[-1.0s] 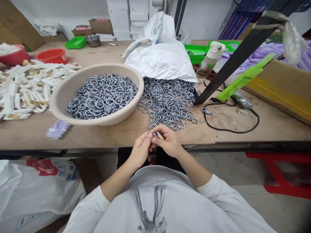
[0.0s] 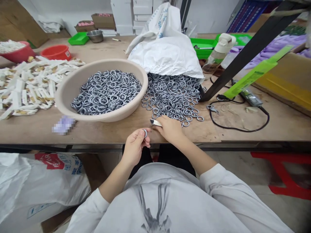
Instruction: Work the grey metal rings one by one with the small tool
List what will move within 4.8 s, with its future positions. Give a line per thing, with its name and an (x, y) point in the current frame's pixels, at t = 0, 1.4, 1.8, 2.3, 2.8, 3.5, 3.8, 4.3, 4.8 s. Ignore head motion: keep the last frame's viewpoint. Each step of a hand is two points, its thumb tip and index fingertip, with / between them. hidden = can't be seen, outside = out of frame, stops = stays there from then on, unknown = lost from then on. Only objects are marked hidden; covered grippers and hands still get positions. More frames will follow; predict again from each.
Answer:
small knife with white handle: (156, 122) (155, 134) (154, 121) (158, 133) (153, 138) (154, 117) (164, 130) (155, 139) (157, 115)
bunch of grey metal rings: (145, 133) (152, 136) (140, 134) (151, 142) (149, 136) (138, 141) (151, 142) (151, 139) (152, 143)
left hand: (146, 130)/(148, 130) (155, 133)/(152, 144) (142, 132)/(142, 127) (155, 130)/(153, 139) (151, 129)/(148, 139) (141, 130)/(144, 131) (157, 132)/(154, 145) (153, 132)/(151, 142) (155, 138)/(155, 148)
right hand: (155, 125)/(156, 123) (155, 132)/(164, 140) (154, 122)/(154, 123) (150, 135)/(151, 130) (150, 141)/(158, 145) (151, 120)/(151, 122) (156, 133)/(155, 136) (155, 139)/(159, 145) (153, 119)/(157, 117)

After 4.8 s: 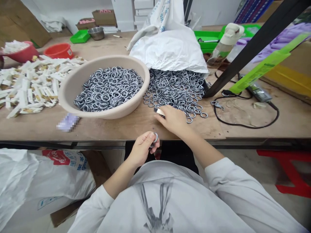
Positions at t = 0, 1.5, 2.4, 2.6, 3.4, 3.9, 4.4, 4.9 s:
small knife with white handle: (159, 112) (153, 134) (155, 109) (155, 107) (155, 128) (152, 134) (153, 108) (158, 124)
bunch of grey metal rings: (154, 139) (150, 134) (140, 140) (143, 139) (149, 142) (148, 136) (144, 139) (149, 140)
left hand: (157, 134)/(157, 144) (151, 126)/(149, 138) (147, 128)/(143, 132) (149, 128)/(146, 130) (152, 126)/(154, 134) (150, 125)/(150, 135) (147, 129)/(149, 128) (151, 126)/(156, 136)
right hand: (155, 115)/(159, 114) (150, 139)/(160, 144) (154, 111)/(157, 106) (154, 111)/(157, 106) (148, 130)/(148, 128) (148, 138)/(157, 141) (156, 109)/(157, 108) (150, 124)/(149, 129)

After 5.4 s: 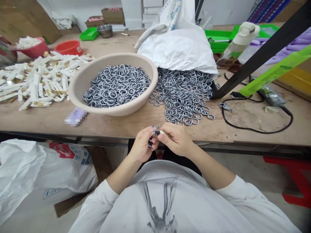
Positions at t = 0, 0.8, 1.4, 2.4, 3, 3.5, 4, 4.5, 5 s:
small knife with white handle: (159, 133) (175, 123) (176, 127) (170, 119) (172, 123) (164, 132) (169, 120) (166, 136) (162, 110)
bunch of grey metal rings: hidden hidden (163, 128) (159, 132) (161, 127) (158, 130) (164, 138) (163, 137) (151, 132)
left hand: (156, 128)/(152, 137) (121, 83)/(113, 91) (163, 124)/(163, 134) (162, 130)/(163, 137) (164, 123)/(162, 128) (160, 123)/(157, 133) (166, 129)/(162, 141) (167, 132)/(162, 142) (154, 127)/(155, 125)
right hand: (157, 134)/(163, 139) (171, 125)/(174, 123) (165, 129)/(166, 127) (166, 120)/(170, 120) (163, 123)/(165, 130) (163, 133)/(165, 139) (168, 123)/(176, 133) (164, 136)/(175, 143) (164, 110)/(163, 110)

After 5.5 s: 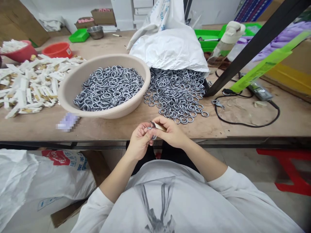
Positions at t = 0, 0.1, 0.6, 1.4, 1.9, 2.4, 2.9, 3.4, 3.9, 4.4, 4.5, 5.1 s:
small knife with white handle: (158, 126) (158, 124) (163, 125) (156, 132) (155, 135) (163, 115) (155, 108) (159, 122) (155, 131) (158, 113) (163, 110) (165, 111)
bunch of grey metal rings: (152, 135) (153, 135) (153, 138) (152, 134) (153, 134) (157, 141) (137, 135) (150, 128) (151, 130) (152, 136) (148, 134) (142, 130)
left hand: (156, 130)/(151, 128) (156, 131)/(151, 128) (157, 128)/(157, 139) (156, 128)/(152, 137) (157, 129)/(151, 138) (158, 134)/(153, 146) (139, 123)/(143, 125) (151, 122)/(153, 131) (151, 124)/(150, 134) (154, 129)/(152, 141) (151, 126)/(153, 135) (146, 117)/(144, 127)
right hand: (149, 132)/(151, 129) (151, 127)/(153, 128) (156, 126)/(154, 129) (155, 133)/(160, 139) (154, 138)/(163, 143) (161, 115)/(167, 125) (154, 110)/(155, 113) (150, 126)/(152, 126) (153, 134)/(160, 140) (154, 115)/(160, 121) (158, 113)/(162, 112) (164, 113)/(166, 113)

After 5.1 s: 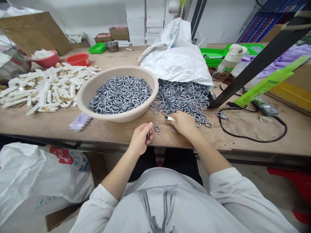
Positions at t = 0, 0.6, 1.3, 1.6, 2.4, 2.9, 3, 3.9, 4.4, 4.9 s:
small knife with white handle: (170, 118) (175, 124) (166, 133) (162, 138) (164, 125) (165, 133) (165, 132) (169, 121) (166, 119) (165, 133)
bunch of grey metal rings: (148, 135) (155, 133) (156, 141) (156, 143) (146, 139) (156, 145) (156, 145) (158, 149) (150, 144) (155, 140)
left hand: (153, 123)/(149, 132) (165, 128)/(165, 135) (161, 130)/(158, 143) (161, 130)/(157, 144) (149, 129)/(149, 134) (161, 133)/(162, 142) (160, 133)/(161, 142) (163, 137)/(160, 148) (156, 136)/(159, 134) (157, 131)/(158, 138)
right hand: (169, 121)/(170, 121) (165, 125)/(166, 130) (164, 133)/(165, 139) (160, 140)/(167, 146) (156, 127)/(157, 130) (156, 137)/(157, 133) (157, 134)/(156, 132) (166, 125)/(169, 133) (168, 118)/(168, 119) (154, 135)/(155, 131)

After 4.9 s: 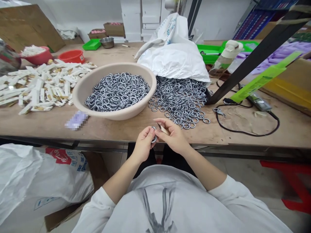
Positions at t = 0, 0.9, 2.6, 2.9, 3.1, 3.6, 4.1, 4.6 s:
small knife with white handle: (163, 129) (167, 115) (160, 132) (162, 112) (154, 111) (170, 131) (161, 136) (167, 118)
bunch of grey metal rings: (154, 137) (152, 143) (153, 140) (118, 100) hidden hidden hidden hidden
grey metal ring: hidden hidden hidden hidden hidden (160, 130) (158, 133) (164, 145)
left hand: (156, 128)/(157, 134) (159, 134)/(159, 136) (164, 134)/(159, 140) (129, 95)/(129, 97) (127, 92)/(121, 89) (161, 128)/(161, 136) (157, 128)/(156, 139) (162, 136)/(160, 148)
right hand: (153, 131)/(154, 127) (165, 117)/(168, 115) (161, 131)/(165, 139) (157, 114)/(159, 111) (157, 111)/(157, 111) (163, 131)/(163, 129) (160, 139)/(165, 146) (167, 119)/(167, 128)

